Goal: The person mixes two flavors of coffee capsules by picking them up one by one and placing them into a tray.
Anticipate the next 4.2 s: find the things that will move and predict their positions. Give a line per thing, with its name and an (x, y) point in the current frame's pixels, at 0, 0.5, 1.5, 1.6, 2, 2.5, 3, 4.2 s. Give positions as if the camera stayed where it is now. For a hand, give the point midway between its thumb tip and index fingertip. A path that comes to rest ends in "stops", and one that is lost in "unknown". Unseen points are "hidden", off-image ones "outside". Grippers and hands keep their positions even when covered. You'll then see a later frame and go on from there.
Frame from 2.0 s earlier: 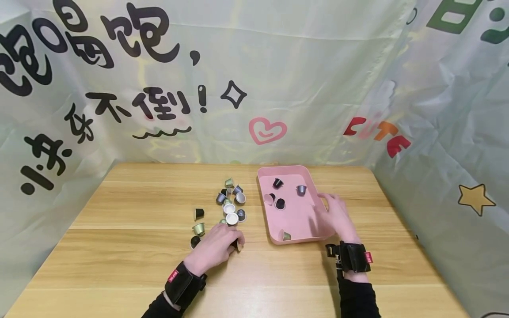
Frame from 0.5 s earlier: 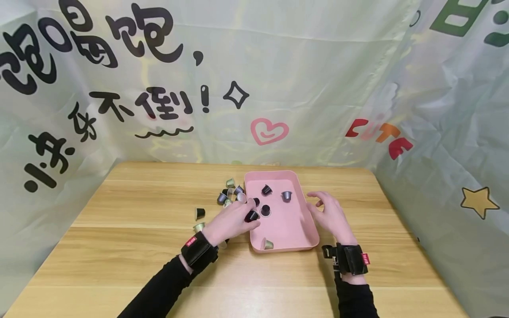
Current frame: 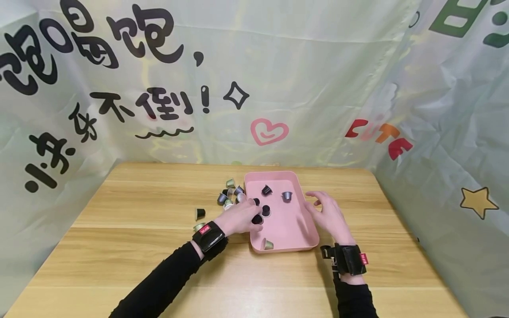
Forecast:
left hand: (264, 225) (255, 219) (208, 222) (207, 221) (210, 225) (211, 232) (210, 234) (208, 225)

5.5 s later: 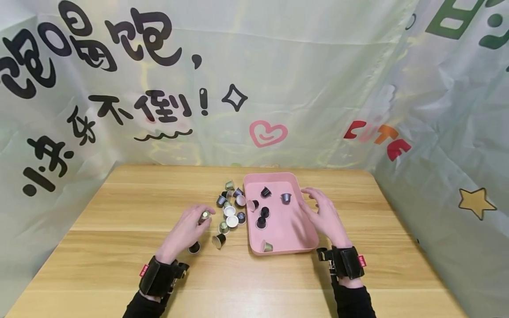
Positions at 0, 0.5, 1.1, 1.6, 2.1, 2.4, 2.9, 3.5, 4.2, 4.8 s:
olive green coffee capsule: (204, 216) (223, 209) (246, 188) (253, 187) stops
left hand: (216, 217) (237, 210) (255, 193) (239, 193) (202, 205) (199, 205) (195, 203) stops

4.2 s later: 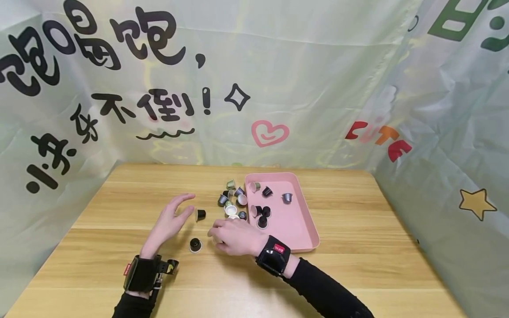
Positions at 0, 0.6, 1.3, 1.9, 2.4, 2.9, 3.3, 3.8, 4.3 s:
black coffee capsule: (219, 241) hidden hidden hidden (267, 217) (287, 209) (298, 212) (294, 216) (290, 216)
right hand: (217, 242) (219, 249) (224, 252) (234, 238) (266, 221) (284, 212) (294, 212) (294, 218) (298, 206)

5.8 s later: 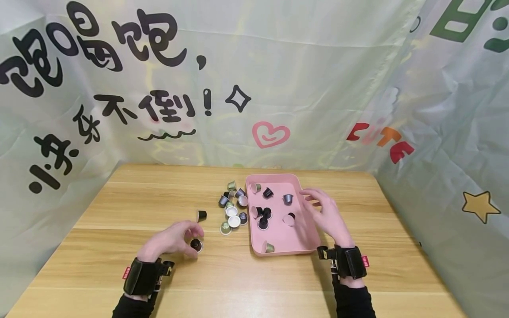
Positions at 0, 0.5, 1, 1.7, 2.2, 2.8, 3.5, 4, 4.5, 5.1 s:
black coffee capsule: (196, 245) (196, 245) (195, 244) (197, 240) (197, 234) (202, 219) (225, 215) (242, 218) (254, 225) (261, 233)
left hand: (203, 250) (200, 252) (201, 250) (203, 244) (208, 238) (212, 222) (235, 217) (253, 222) (264, 228) (258, 225)

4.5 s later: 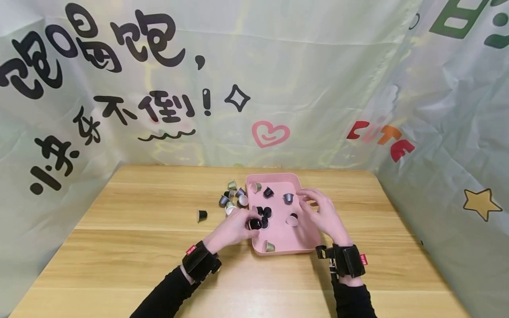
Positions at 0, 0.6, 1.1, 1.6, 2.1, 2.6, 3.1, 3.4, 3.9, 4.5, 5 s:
black coffee capsule: (254, 224) (261, 233) stops
left hand: (264, 228) (258, 224) (223, 215) (215, 210) (212, 206) stops
right hand: (303, 198) (303, 199) (301, 199) (297, 199) (282, 189) (258, 178) (242, 180) (237, 180) (232, 184) (233, 185) (239, 181)

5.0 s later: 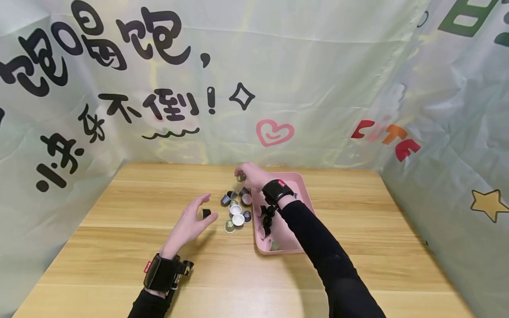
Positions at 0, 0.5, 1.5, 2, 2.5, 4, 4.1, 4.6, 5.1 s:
olive green coffee capsule: (241, 177) (260, 170) (284, 180) (284, 182) (285, 188) stops
black coffee capsule: (206, 213) (206, 213) (206, 213) (206, 213) (206, 213) (206, 213) (207, 216) (204, 220) (204, 224)
right hand: (243, 180) (258, 174) (284, 185) (285, 187) (285, 184) (303, 199) stops

